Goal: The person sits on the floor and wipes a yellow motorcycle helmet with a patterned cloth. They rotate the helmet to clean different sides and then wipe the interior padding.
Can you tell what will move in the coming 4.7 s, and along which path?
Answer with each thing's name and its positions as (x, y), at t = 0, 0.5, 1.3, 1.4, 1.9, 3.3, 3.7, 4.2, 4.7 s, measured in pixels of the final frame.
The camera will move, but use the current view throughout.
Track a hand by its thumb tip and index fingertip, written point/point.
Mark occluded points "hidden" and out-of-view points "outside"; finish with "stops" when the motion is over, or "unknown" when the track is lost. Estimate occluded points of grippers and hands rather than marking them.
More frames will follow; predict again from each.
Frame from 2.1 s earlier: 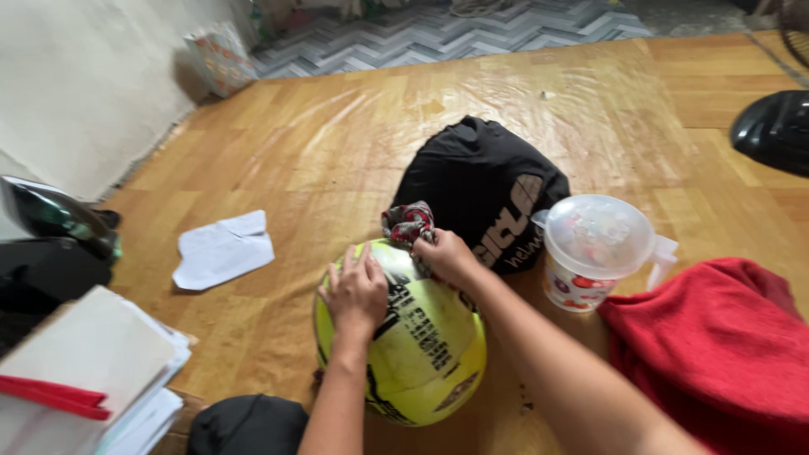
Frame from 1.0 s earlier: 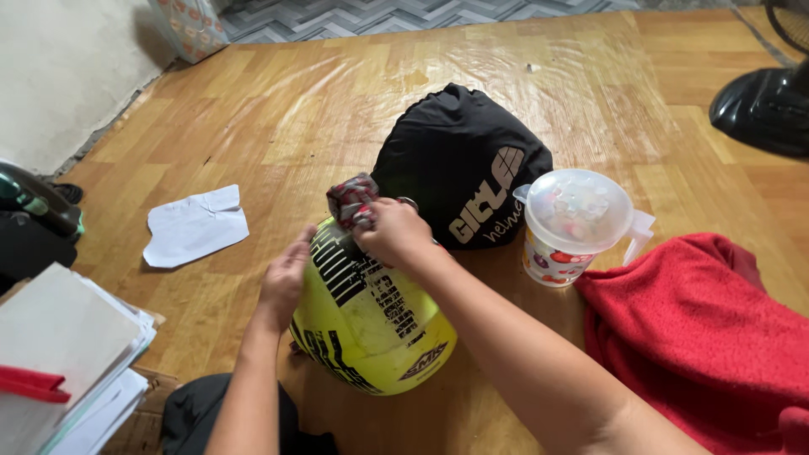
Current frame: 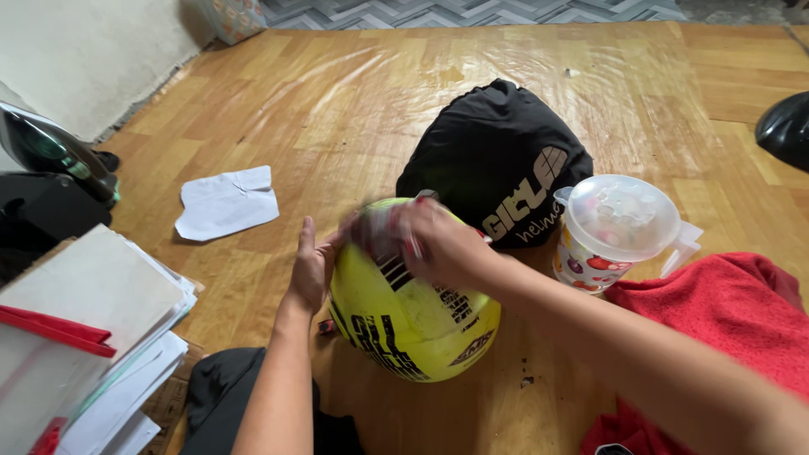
yellow motorcycle helmet: (415, 291) (415, 292) (414, 294) (412, 295) (412, 297) (430, 297) (426, 299) (402, 296) (417, 298)
red and grey patterned cloth: (384, 227) (396, 218) (387, 228) (395, 194) (407, 188) (404, 209) (509, 272) (374, 216) (365, 221)
left hand: (306, 218)/(365, 218) (308, 225)/(347, 216) (379, 263)/(371, 260) (369, 258)/(369, 249) (371, 261)/(361, 231) (401, 235)/(376, 207) (388, 231)/(362, 218) (351, 229)/(349, 214) (356, 224)/(357, 211)
right hand: (404, 265)/(387, 232) (417, 249)/(412, 229) (408, 246)/(406, 219) (398, 225)/(407, 210) (396, 225)/(415, 201) (419, 243)/(420, 217) (497, 254)/(488, 267) (407, 251)/(395, 219) (408, 252)/(397, 239)

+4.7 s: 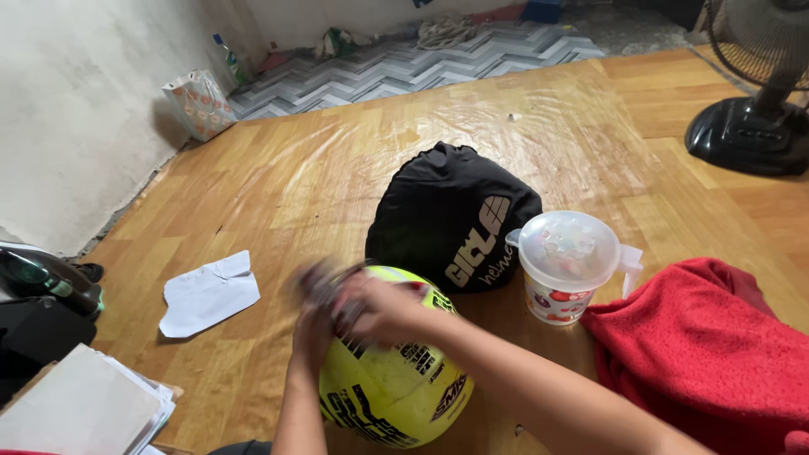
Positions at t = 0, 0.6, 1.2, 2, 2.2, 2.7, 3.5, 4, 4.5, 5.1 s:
yellow motorcycle helmet: (396, 356) (392, 358) (393, 357) (423, 346) (415, 353) (380, 355) (405, 343) (417, 339) (420, 346) (416, 326)
red and grey patterned cloth: (329, 293) (376, 270) (474, 337) (467, 253) (456, 256) (379, 275) (378, 296) (365, 314) (378, 321) (397, 366)
left hand: (325, 294)/(327, 280) (328, 296)/(326, 282) (321, 298)/(305, 298) (324, 306)/(341, 296) (376, 290)/(365, 280) (315, 318)/(316, 299) (340, 290)/(335, 275) (373, 296)/(355, 269) (369, 293)/(355, 270) (343, 283)/(343, 273)
right hand: (373, 316)/(362, 304) (393, 313)/(391, 292) (468, 317)/(451, 332) (452, 277)/(462, 272) (439, 289)/(451, 280) (382, 324)/(374, 295) (399, 326)/(385, 288) (392, 341)/(383, 298) (402, 337)/(390, 296) (419, 401)/(409, 351)

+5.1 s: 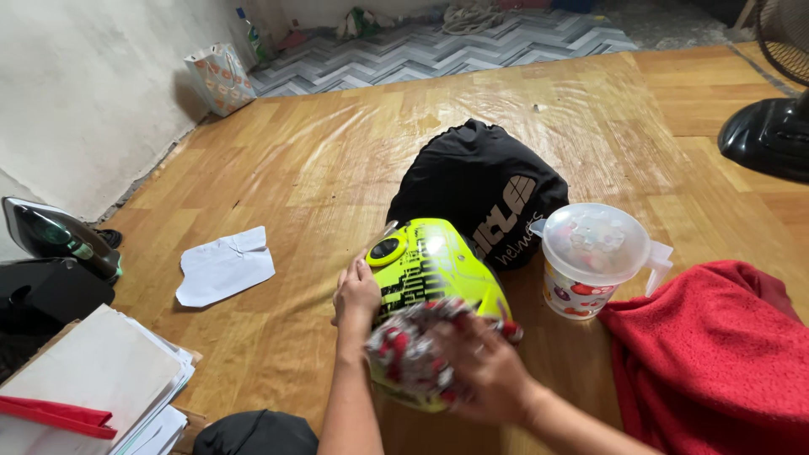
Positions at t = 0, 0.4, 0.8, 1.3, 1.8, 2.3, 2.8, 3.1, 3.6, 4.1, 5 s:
yellow motorcycle helmet: (434, 310) (452, 309) (442, 308) (417, 309) (407, 315) (448, 320) (445, 308) (435, 320) (430, 311) (414, 318) (416, 329)
red and grey patterned cloth: (418, 346) (414, 268) (532, 293) (468, 263) (506, 310) (485, 201) (509, 220) (396, 292) (533, 279) (511, 269) (473, 238)
left hand: (362, 262)/(362, 252) (387, 259)/(364, 250) (387, 241)/(371, 238) (354, 246)/(351, 249) (456, 263)/(433, 254) (403, 233)/(409, 254) (379, 241)/(395, 258) (367, 245)/(385, 249) (372, 241)/(380, 244) (339, 267)/(355, 274) (358, 259)/(369, 270)
right hand: (438, 383)/(432, 331) (423, 303)/(437, 256) (518, 314)/(515, 305) (468, 303)/(472, 263) (507, 307)/(487, 310) (477, 249)/(483, 231) (493, 226)/(492, 230) (425, 318)/(428, 270) (522, 288)/(512, 290) (492, 310)/(494, 282) (471, 260)/(462, 257)

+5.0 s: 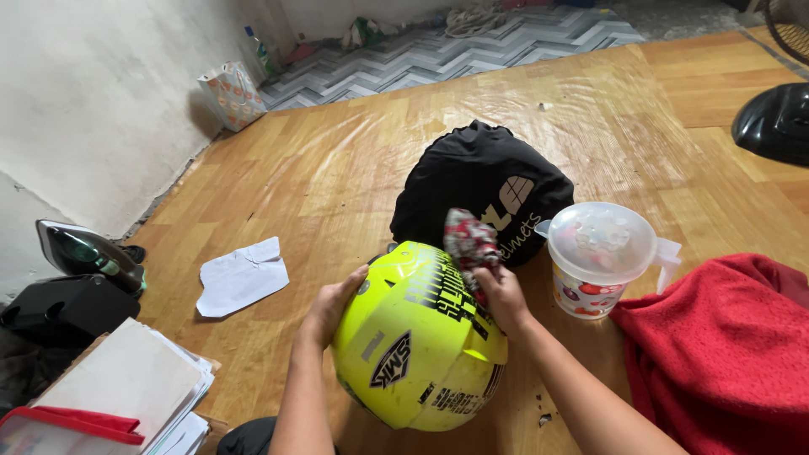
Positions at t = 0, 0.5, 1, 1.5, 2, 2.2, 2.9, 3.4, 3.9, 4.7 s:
yellow motorcycle helmet: (420, 337) (420, 344) (425, 300) (426, 299) (442, 308) (445, 308) (455, 321) (430, 315) (447, 324) (436, 321)
red and grey patterned cloth: (471, 246) (417, 228) (410, 233) (514, 280) (509, 240) (537, 247) (526, 241) (501, 250) (410, 278) (417, 253)
left hand: (360, 271)/(373, 281) (369, 268)/(379, 280) (373, 245)/(383, 264) (359, 253)/(371, 265) (367, 275)/(394, 273) (356, 263)/(391, 266) (399, 243)/(409, 261) (374, 242)/(387, 257) (402, 286)/(399, 264) (400, 253)/(396, 246)
right hand: (470, 268)/(462, 265) (416, 257)/(420, 258) (430, 268)/(425, 233) (493, 311)/(491, 287) (516, 276)/(507, 270) (533, 256)/(522, 259) (518, 272)/(515, 260) (484, 296)/(493, 270) (415, 320)/(422, 257) (427, 279)/(433, 232)

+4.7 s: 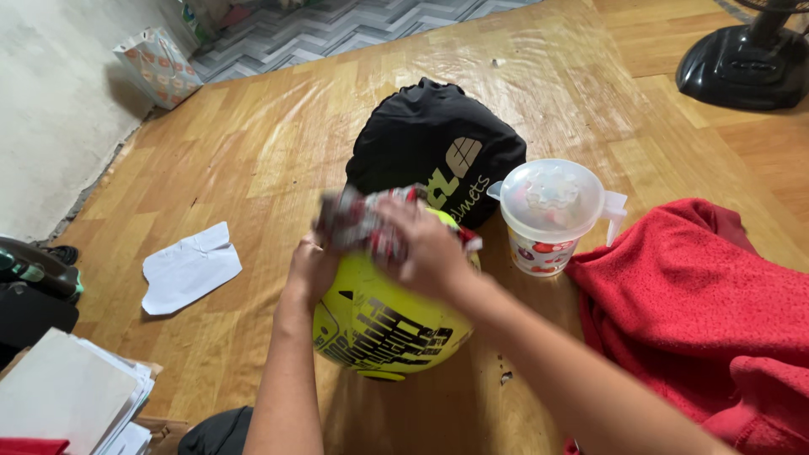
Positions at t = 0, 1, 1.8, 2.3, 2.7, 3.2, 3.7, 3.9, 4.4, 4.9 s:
yellow motorcycle helmet: (394, 293) (396, 288) (392, 282) (387, 276) (391, 282) (397, 302) (399, 293) (405, 301) (409, 300) (402, 292)
red and grey patterned cloth: (364, 225) (497, 261) (374, 236) (481, 246) (488, 280) (337, 198) (326, 256) (374, 183) (500, 290) (471, 185)
left hand: (350, 225)/(348, 218) (347, 213)/(342, 206) (333, 214)/(339, 219) (329, 213)/(334, 209) (329, 221)/(323, 212) (324, 253)/(337, 243) (328, 245)/(339, 238) (333, 242)/(345, 231) (346, 234)/(354, 220) (292, 303)/(310, 278)
right hand: (377, 251)/(380, 201) (478, 260)/(476, 248) (398, 280)/(403, 236) (455, 275)/(475, 251) (465, 290)/(481, 260) (346, 224)/(356, 210) (348, 293)/(341, 244) (386, 210)/(385, 209) (496, 279)/(473, 285) (463, 218)/(462, 203)

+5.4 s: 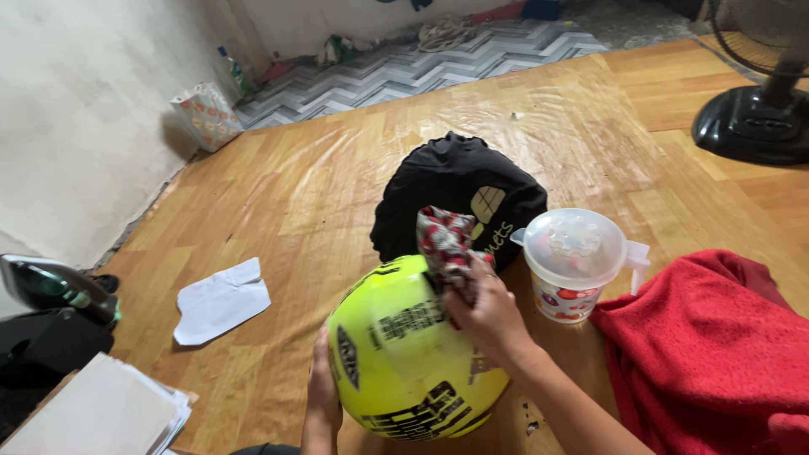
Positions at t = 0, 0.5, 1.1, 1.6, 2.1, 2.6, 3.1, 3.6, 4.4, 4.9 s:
red and grey patterned cloth: (447, 249) (455, 276) (426, 270) (428, 251) (463, 268) (459, 265) (404, 254) (347, 302) (399, 251) (355, 380)
left hand: (324, 339)/(342, 325) (343, 311)/(334, 298) (354, 308)/(338, 294) (356, 309)/(340, 295) (353, 309)/(339, 296) (354, 310)/(340, 297) (354, 312)/(340, 298) (355, 314)/(344, 300) (323, 314)/(334, 298) (268, 337)/(310, 310)
right hand: (451, 297)/(463, 263) (450, 321)/(454, 293) (422, 312)/(430, 293) (420, 278)/(429, 274) (468, 282)/(463, 250) (450, 288)/(453, 273) (428, 284)/(419, 266) (377, 327)/(363, 290) (393, 269)/(403, 263) (365, 427)/(344, 395)

